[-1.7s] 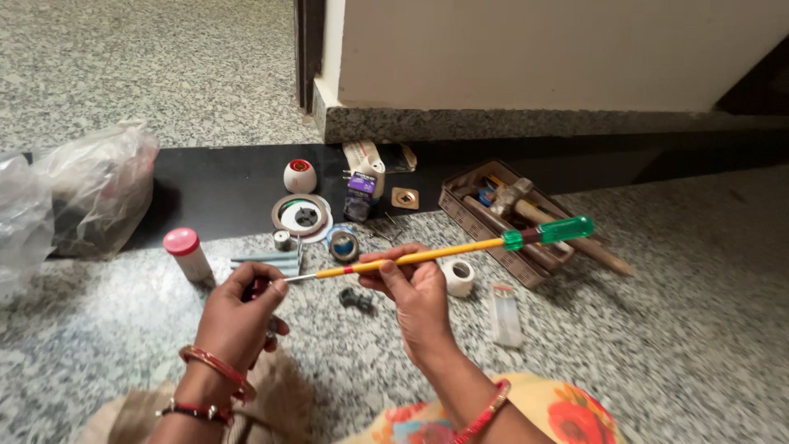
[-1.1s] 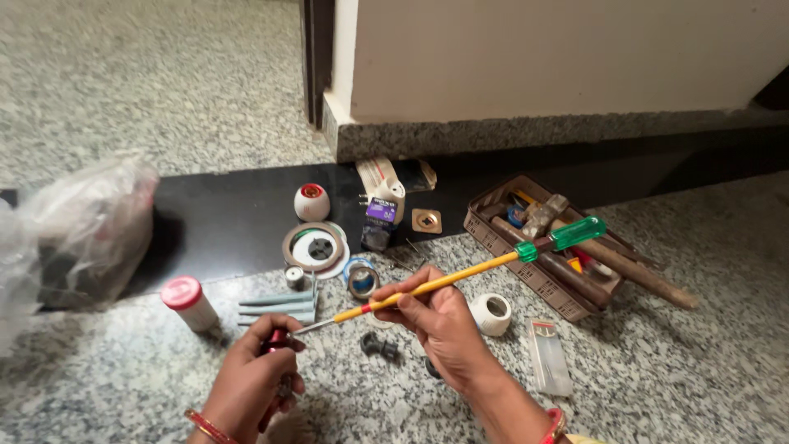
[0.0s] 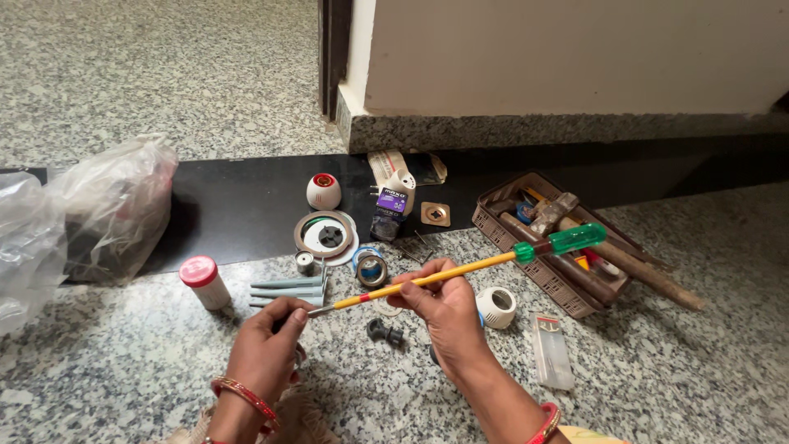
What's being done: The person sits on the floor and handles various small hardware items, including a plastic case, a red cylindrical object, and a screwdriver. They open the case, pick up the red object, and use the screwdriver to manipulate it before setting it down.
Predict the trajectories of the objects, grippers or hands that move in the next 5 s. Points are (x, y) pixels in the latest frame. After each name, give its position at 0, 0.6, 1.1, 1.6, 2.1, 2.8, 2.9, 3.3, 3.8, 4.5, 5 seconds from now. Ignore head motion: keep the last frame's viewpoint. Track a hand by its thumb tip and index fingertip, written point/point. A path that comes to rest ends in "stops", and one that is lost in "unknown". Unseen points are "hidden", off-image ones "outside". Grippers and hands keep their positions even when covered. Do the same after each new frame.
yellow screwdriver with green handle: (457, 271) (441, 270) (447, 269) (459, 267) (448, 266) (461, 262) stops
dark red cylindrical finial: (293, 352) (268, 325) (267, 323) (271, 327) (270, 348) (271, 350) (270, 350) (267, 352) (267, 352) (267, 357) (278, 351)
left hand: (304, 308)/(315, 312) (290, 291)/(282, 295) (285, 291)/(283, 295) (272, 286)/(282, 289) (266, 307)/(294, 298) (270, 311)/(291, 301) (270, 311)/(291, 302) (267, 309)/(287, 303) (267, 309)/(288, 303) (262, 315)/(289, 314) (267, 318)/(301, 307)
right hand: (407, 280)/(420, 274) (435, 259)/(427, 267) (429, 262)/(425, 269) (430, 261)/(427, 266) (414, 267)/(412, 270) (411, 270)/(411, 271) (409, 272)/(409, 272) (409, 274)/(408, 275) (409, 273)/(407, 275) (402, 284)/(407, 283) (418, 269)/(419, 273)

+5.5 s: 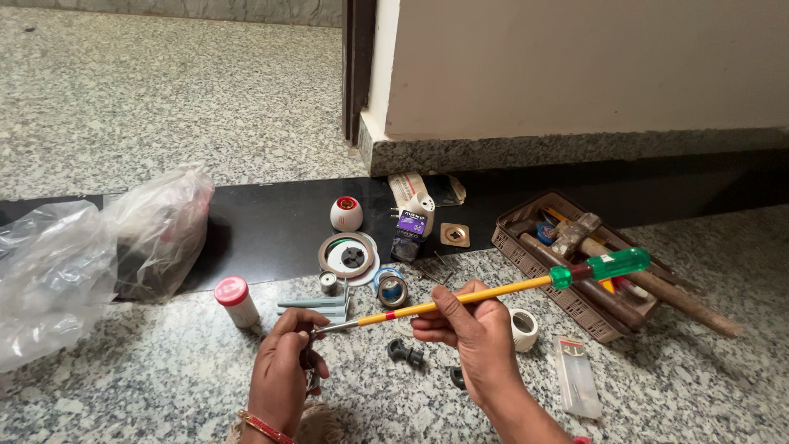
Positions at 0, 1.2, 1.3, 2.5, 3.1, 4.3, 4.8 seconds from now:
yellow screwdriver with green handle: (481, 295) (470, 295) (469, 295) (452, 295) (447, 293) (432, 290) (437, 296)
dark red cylindrical finial: (306, 359) (285, 342) (281, 342) (274, 342) (272, 341) (261, 327) (269, 330)
left hand: (297, 333)/(325, 325) (312, 321)/(311, 325) (307, 319)/(306, 322) (308, 324)/(302, 330) (304, 325)/(298, 326) (270, 318)/(265, 292) (264, 325)/(274, 291)
right hand: (440, 288)/(445, 306) (432, 302)/(440, 291) (439, 293)/(436, 298) (463, 279)/(455, 290) (469, 276)/(460, 286) (470, 286)/(473, 277) (478, 277)/(470, 285)

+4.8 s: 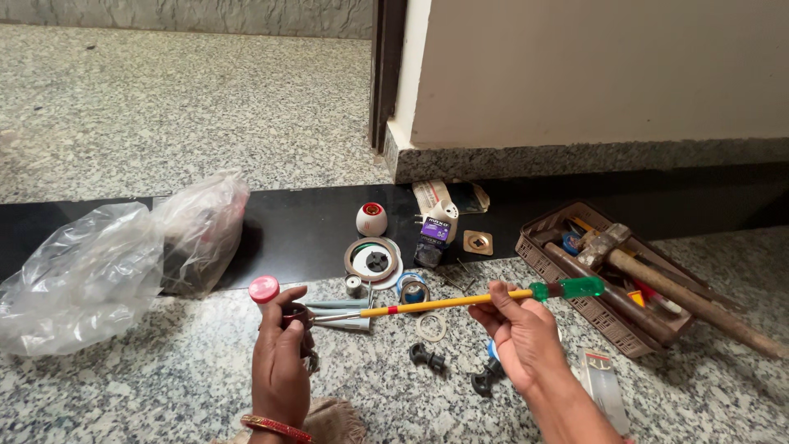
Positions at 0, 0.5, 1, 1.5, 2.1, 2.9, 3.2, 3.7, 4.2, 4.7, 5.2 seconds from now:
yellow screwdriver with green handle: (457, 302) (446, 305) (437, 314) (438, 310) (446, 303) (448, 305) (454, 305) (450, 306) (442, 308) (449, 311) (443, 308)
left hand: (293, 324)/(302, 292) (287, 325)/(289, 291) (291, 318)/(293, 289) (270, 319)/(296, 293) (305, 328)/(273, 279) (315, 340)/(294, 285) (317, 340)/(288, 280) (309, 337)/(279, 279) (298, 336)/(271, 280) (304, 340)/(279, 284) (297, 338)/(269, 284)
right hand: (498, 285)/(491, 293) (473, 296)/(476, 303) (469, 307)/(471, 300) (479, 298)/(478, 295) (485, 300)/(486, 295) (489, 301)/(492, 292) (497, 286)/(494, 292) (493, 289)/(491, 293) (480, 304)/(486, 297) (493, 290)/(486, 302) (490, 302)/(495, 300)

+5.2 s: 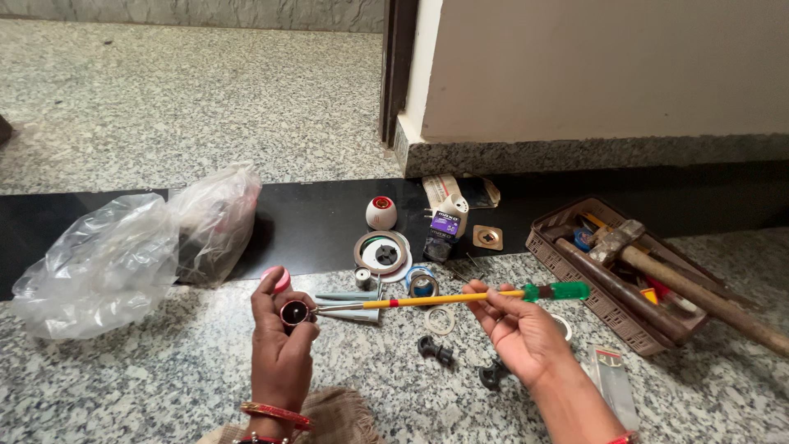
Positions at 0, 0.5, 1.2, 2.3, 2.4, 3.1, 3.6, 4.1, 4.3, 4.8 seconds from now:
yellow screwdriver with green handle: (452, 298) (439, 293) (443, 330) (416, 311) stops
dark red cylindrical finial: (295, 316) (301, 314) (325, 335) (374, 380) (373, 376) (371, 370) (369, 368) (353, 353) (352, 353) (368, 320)
tiny metal screw: hidden hidden hidden hidden hidden (406, 332) (408, 328) (413, 316) (419, 313) (423, 312)
left hand: (308, 324)/(281, 270) (314, 324)/(289, 271) (330, 330)/(327, 298) (386, 371)/(388, 341) (378, 362)/(384, 335) (354, 335)/(391, 334) (361, 332)/(381, 339) (340, 316)/(374, 320) (336, 315)/(371, 317) (376, 320)/(375, 300)
right hand: (499, 294)/(505, 292) (488, 294)/(492, 287) (483, 325)/(478, 324) outside (423, 427)/(421, 426) (416, 332)/(414, 323) (419, 333)/(414, 325) (426, 316)/(417, 316) (431, 315)/(424, 313) (436, 313)/(431, 306)

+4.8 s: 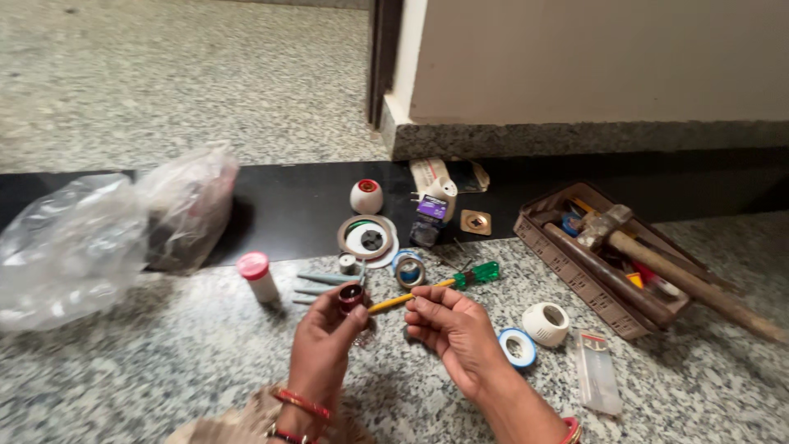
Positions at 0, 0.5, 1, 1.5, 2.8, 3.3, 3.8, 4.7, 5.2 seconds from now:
dark red cylindrical finial: (354, 307) (383, 313) (423, 334) (425, 336) (414, 331) (395, 317) (405, 325) (369, 304) (290, 288)
tiny metal screw: (411, 298) (424, 287) (441, 284) (438, 290) (428, 299) (432, 287) (435, 285) (434, 279) (446, 267)
left hand: (362, 307)/(361, 287) (399, 330)/(385, 295) (439, 351)/(419, 320) (441, 348)/(420, 321) (416, 337)/(383, 278) (407, 328)/(390, 296) (382, 317)/(384, 301) (331, 301)/(354, 298) (245, 283)/(262, 284)
right hand: (423, 299)/(418, 293) (434, 293)/(430, 287) (452, 287)/(447, 282) (452, 290)/(448, 285) (437, 298)/(427, 295) (445, 285)/(433, 281) (444, 286)/(442, 280) (445, 277)/(443, 270) (458, 270)/(455, 261)

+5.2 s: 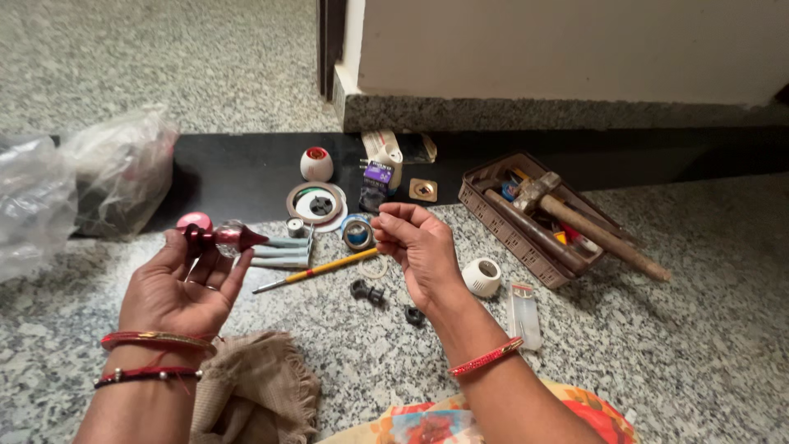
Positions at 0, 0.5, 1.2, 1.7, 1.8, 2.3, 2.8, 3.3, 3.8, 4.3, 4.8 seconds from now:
dark red cylindrical finial: (223, 237) (313, 256) (325, 260) (339, 267) (339, 267) (337, 268) (337, 267) (336, 262) stops
tiny metal screw: (375, 215) (367, 227) (345, 234) (331, 243) (333, 244) (338, 246) (339, 246) (342, 244) (343, 245) hidden hidden
left hand: (174, 230)/(193, 233) (296, 242)/(302, 241) (309, 244)/(317, 242) (323, 251)/(335, 246) (323, 251)/(336, 245) (326, 253)/(334, 246) (330, 251)/(335, 245) (334, 254)/(334, 241) stops
right hand: (384, 216)/(384, 211) (378, 224)/(376, 223) (353, 233)/(346, 228) (340, 246)/(336, 245) (340, 244)/(338, 242) (345, 246)/(341, 243) stops

